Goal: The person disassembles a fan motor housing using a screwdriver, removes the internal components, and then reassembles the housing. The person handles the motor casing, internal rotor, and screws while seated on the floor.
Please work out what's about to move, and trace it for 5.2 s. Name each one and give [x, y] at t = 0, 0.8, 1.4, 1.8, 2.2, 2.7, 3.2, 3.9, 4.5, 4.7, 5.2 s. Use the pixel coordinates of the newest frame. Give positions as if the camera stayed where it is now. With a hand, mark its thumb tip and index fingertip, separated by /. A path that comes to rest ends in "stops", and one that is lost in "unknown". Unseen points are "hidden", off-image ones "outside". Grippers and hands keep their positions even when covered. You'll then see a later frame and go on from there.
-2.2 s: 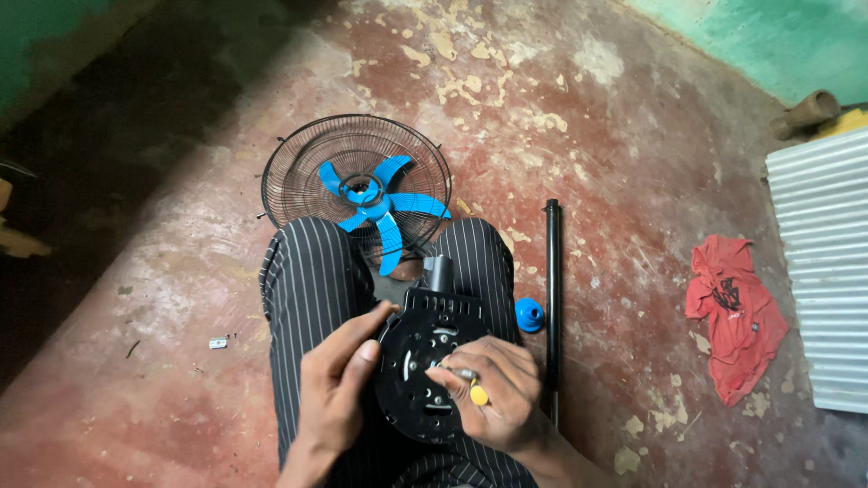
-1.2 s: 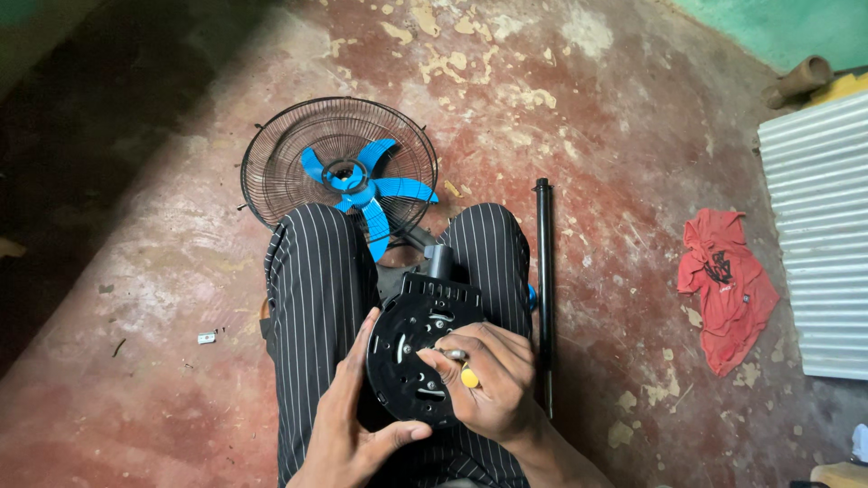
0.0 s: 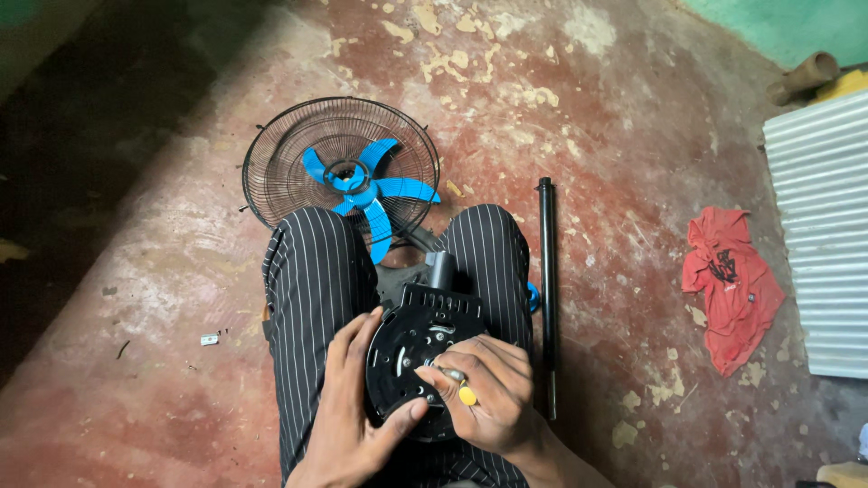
black fan motor housing: [426, 366] [432, 364] [430, 363] [426, 363] [425, 361] [422, 352] [422, 351] [427, 354] [441, 380] stops
yellow-handled screwdriver: [468, 394] [479, 404] [474, 399] [460, 390] [490, 396] [508, 391] [492, 380] [499, 369] [567, 356] [513, 342] [484, 316]
left hand: [419, 403]/[373, 317] [421, 371]/[391, 307] [417, 362]/[394, 309] [411, 359]/[383, 302] [410, 360]/[392, 298] [407, 349]/[389, 296] [407, 345]/[389, 300] [378, 333]/[390, 295] [426, 374]/[402, 314] [435, 374]/[393, 276] [427, 389]/[420, 287]
right hand: [423, 367]/[440, 365] [431, 370]/[449, 361] [428, 365]/[443, 361] [419, 361]/[435, 364] [441, 389]/[462, 351] [467, 441]/[472, 329] [435, 415]/[458, 313] [452, 378]/[453, 320] [501, 354]/[511, 341] [461, 342]/[473, 308] [437, 344]/[458, 316]

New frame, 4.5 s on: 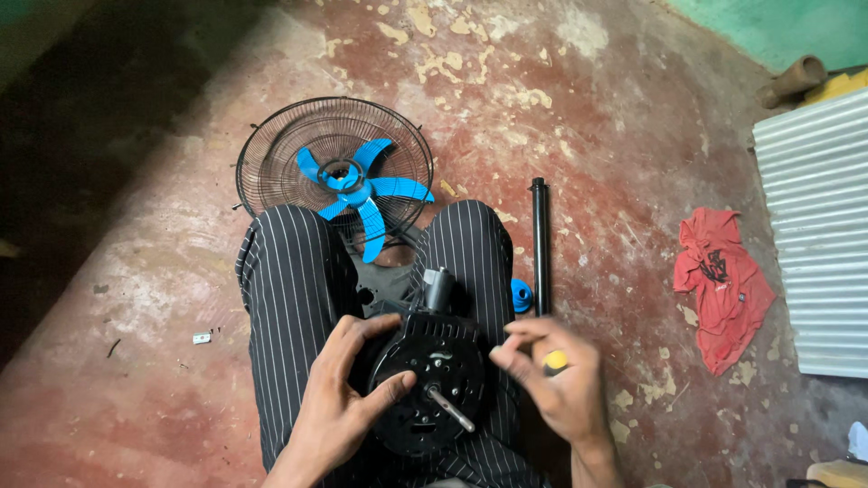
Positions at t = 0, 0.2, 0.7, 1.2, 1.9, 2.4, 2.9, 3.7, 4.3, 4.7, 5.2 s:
black fan motor housing: [429, 385] [428, 386] [426, 390] [428, 390] [416, 382] [416, 372] [415, 375] [409, 370] [411, 374] stops
yellow-handled screwdriver: [555, 361] [499, 347] [471, 321] [468, 316] [530, 322] [460, 409] [459, 412] [533, 353] [533, 363] [543, 357] [539, 351]
left hand: [413, 379]/[390, 319] [421, 379]/[380, 281] [414, 394]/[409, 291] [428, 392]/[407, 303] [414, 356]/[405, 291] [379, 316]/[388, 276] [386, 439]/[345, 353] stops
right hand: [489, 359]/[500, 346] [447, 347]/[460, 313] [424, 349]/[445, 321] [424, 348]/[452, 326] [468, 330]/[484, 309] [416, 391]/[419, 375] [408, 390]/[434, 393] [406, 413]/[440, 396] [415, 400]/[431, 391] [445, 414]/[430, 387] [423, 403]/[442, 388]

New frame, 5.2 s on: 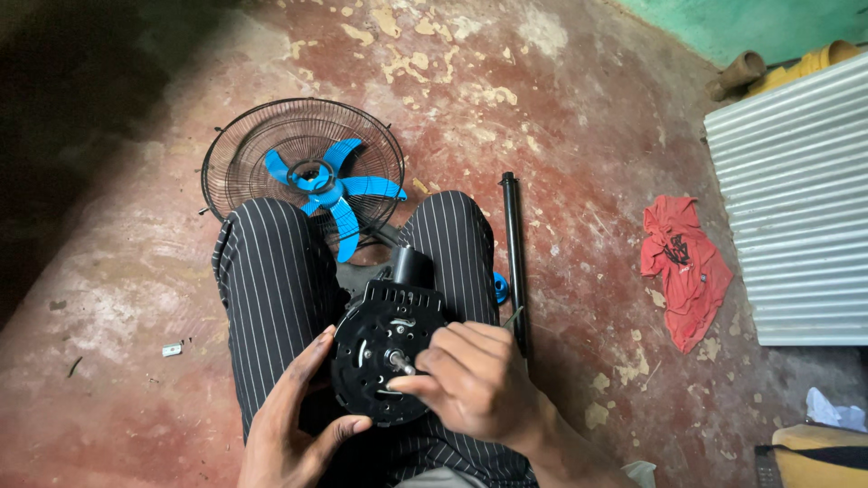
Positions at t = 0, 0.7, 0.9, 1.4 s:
black fan motor housing: [392, 355] [392, 354] [394, 353] [400, 373]
yellow-handled screwdriver: [513, 317] [483, 324] [475, 316] [470, 331]
left hand: [365, 419]/[326, 337] [372, 367]/[335, 303] [369, 348]/[340, 297] [403, 340]/[363, 248]
right hand: [403, 374]/[421, 359] [435, 328]/[442, 315] [429, 318]/[434, 286] [428, 342]/[436, 316]

